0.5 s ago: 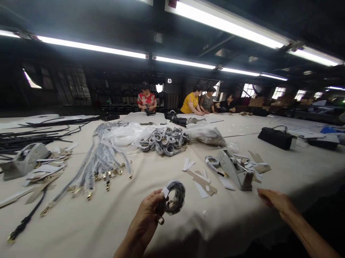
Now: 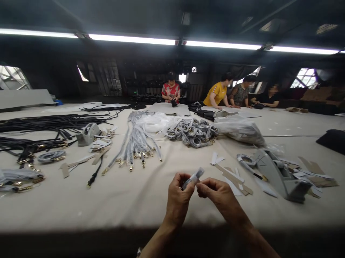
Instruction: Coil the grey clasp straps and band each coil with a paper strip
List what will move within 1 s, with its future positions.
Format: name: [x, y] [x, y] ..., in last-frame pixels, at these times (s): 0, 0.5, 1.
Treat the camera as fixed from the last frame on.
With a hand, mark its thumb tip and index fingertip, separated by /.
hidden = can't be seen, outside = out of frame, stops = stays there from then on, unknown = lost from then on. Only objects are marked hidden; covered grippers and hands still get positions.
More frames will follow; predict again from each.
coiled grey clasp strap with white paper band: [192, 180] [186, 180] [183, 174]
left hand: [194, 181]/[192, 181] [186, 187]/[184, 184] [182, 184]/[183, 180]
right hand: [196, 185]/[198, 193] [186, 184]/[186, 186] [185, 176]/[190, 168]

